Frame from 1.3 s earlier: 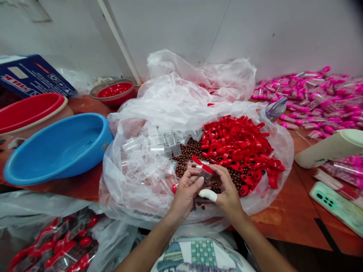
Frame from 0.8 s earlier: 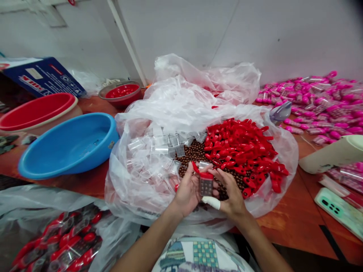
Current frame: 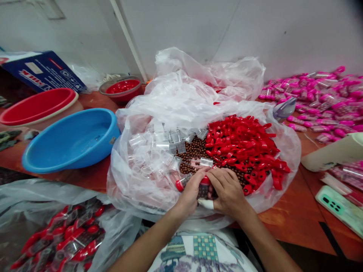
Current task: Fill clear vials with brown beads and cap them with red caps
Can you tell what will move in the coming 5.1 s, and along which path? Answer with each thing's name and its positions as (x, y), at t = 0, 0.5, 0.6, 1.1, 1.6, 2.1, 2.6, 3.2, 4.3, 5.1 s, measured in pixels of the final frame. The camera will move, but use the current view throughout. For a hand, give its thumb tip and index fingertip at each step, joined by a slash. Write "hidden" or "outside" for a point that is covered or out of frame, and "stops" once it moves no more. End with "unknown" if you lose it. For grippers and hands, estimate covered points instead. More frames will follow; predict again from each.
clear bead vial: (206, 162) (207, 163) (204, 162) (192, 156) (203, 161) (218, 169) (225, 168) (216, 175) (205, 190) (204, 193)
red cap: hidden hidden hidden (213, 166) (234, 180) (231, 182) (243, 169) (221, 169) (209, 178) (207, 180)
left hand: (206, 173)/(211, 167) (206, 166)/(212, 159) (205, 166)/(215, 161) (195, 160)/(196, 149) (207, 161)/(204, 157) (218, 166)/(216, 164) (223, 168)/(223, 164) (214, 180)/(213, 173) (199, 167)/(214, 173) (199, 170)/(214, 174)
right hand: (208, 195)/(204, 175) (200, 204)/(202, 179) (209, 195)/(203, 179) (223, 170)/(214, 164) (233, 182)/(235, 175) (236, 186)/(229, 179) (247, 176)/(246, 162) (216, 186)/(221, 165) (207, 197)/(213, 168) (206, 199)/(206, 174)

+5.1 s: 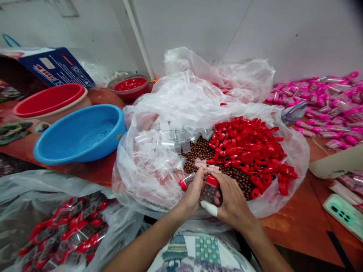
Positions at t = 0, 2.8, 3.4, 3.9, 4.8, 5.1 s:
clear bead vial: hidden hidden hidden hidden (201, 156) (211, 157)
left hand: (204, 170)/(219, 175) outside (176, 168)/(185, 166) (183, 162)/(194, 160) (197, 157)/(202, 153) (208, 160)/(214, 153)
right hand: (210, 199)/(212, 175) (141, 216)/(99, 204) (224, 196)/(211, 188) (225, 196)/(211, 188) (235, 198)/(218, 184) (235, 193)/(220, 181)

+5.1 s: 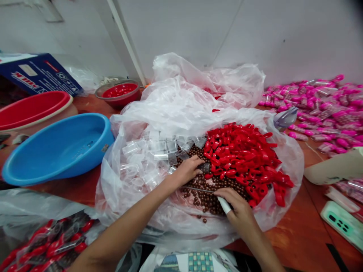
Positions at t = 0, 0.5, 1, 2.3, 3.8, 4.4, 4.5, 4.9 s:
clear bead vial: (204, 168) (207, 170) (196, 180) (202, 195) (192, 194) (197, 210) (197, 212) (194, 209)
red cap: hidden hidden (208, 174) (209, 182) (197, 184) (194, 192) (194, 195) (196, 195)
left hand: (202, 171)/(207, 163) (205, 175)/(208, 164) (193, 184)/(200, 173) (204, 205)/(210, 192) (198, 203)/(194, 191) (188, 186)/(205, 191) (190, 185)/(206, 190) (194, 189)/(205, 197)
right hand: (230, 208)/(214, 196) (233, 194)/(220, 182) (225, 181)/(212, 171) (209, 189)/(212, 189) (200, 204)/(200, 186) (201, 218)/(199, 197) (201, 219)/(198, 199) (199, 218)/(203, 193)

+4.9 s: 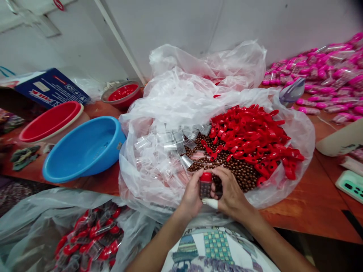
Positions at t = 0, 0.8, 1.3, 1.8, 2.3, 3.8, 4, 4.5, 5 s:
red cap: (206, 177) (201, 182) stops
clear bead vial: (186, 162) (187, 159) (190, 153) (207, 160) (222, 164) (194, 167) (194, 169) (204, 173) (210, 176)
red cap: hidden hidden hidden hidden hidden (204, 153) (204, 151) (203, 161) (208, 164)
left hand: (203, 170)/(214, 176) (187, 163)/(195, 157) (192, 154)/(196, 150) (207, 159)/(211, 157) (222, 164)/(225, 159) (193, 171)/(194, 161) (193, 171)/(195, 163) (205, 175)/(205, 167) (204, 168)/(209, 168)
right hand: (210, 195)/(211, 172) (205, 209)/(202, 176) (213, 194)/(201, 184) (238, 189)/(216, 175) (253, 173)/(242, 162) (211, 156)/(206, 151) (209, 156)/(204, 150) (210, 167)/(204, 161) (209, 183)/(210, 163)

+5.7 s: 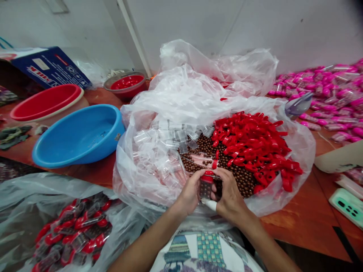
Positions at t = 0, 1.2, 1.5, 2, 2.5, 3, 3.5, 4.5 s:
clear bead vial: (206, 189) (199, 178) (198, 176) (198, 176) (198, 176) (198, 176) (198, 176) hidden
red cap: (208, 176) (192, 178) (189, 178) stops
clear bead vial: hidden hidden (179, 166) (195, 156) (199, 154) (204, 157) (218, 165) (222, 163)
left hand: (205, 171)/(217, 173) (177, 170)/(181, 165) (179, 169)/(182, 157) (194, 160)/(201, 157) (198, 158)/(204, 158) (205, 161)/(211, 157) (219, 168)/(226, 161) (225, 170)/(225, 157)
right hand: (211, 195)/(215, 171) (202, 200)/(201, 175) (222, 172)/(212, 161) (229, 175)/(222, 168) (238, 180)/(233, 172) (238, 180)/(233, 173) (242, 179)/(239, 171) (241, 169)/(242, 159)

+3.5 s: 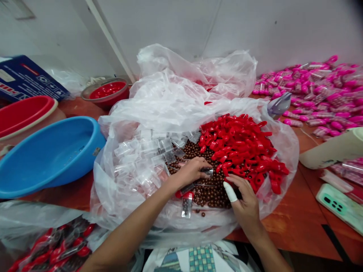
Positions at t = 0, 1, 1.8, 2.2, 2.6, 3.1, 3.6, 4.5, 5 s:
clear bead vial: (206, 173) (208, 174) (197, 188) (197, 190) (201, 189) (204, 191) (205, 193) (203, 197) (199, 201)
red cap: hidden (226, 175) (215, 175) (215, 175) (213, 173) (210, 174) (205, 179) (201, 181) (205, 189)
left hand: (208, 177)/(214, 169) (211, 181)/(211, 166) (195, 193)/(196, 177) (194, 189)/(197, 176) (197, 188)/(201, 178) (201, 191)/(205, 180) (203, 192)/(207, 182) (192, 178)/(203, 182) (199, 181)/(210, 191)
right hand: (230, 188)/(227, 179) (228, 178)/(229, 166) (219, 180)/(219, 166) (218, 179)/(217, 167) (215, 182)/(215, 168) (216, 181)/(214, 171) (215, 184)/(208, 176) (202, 205)/(203, 181) (202, 207)/(204, 187)

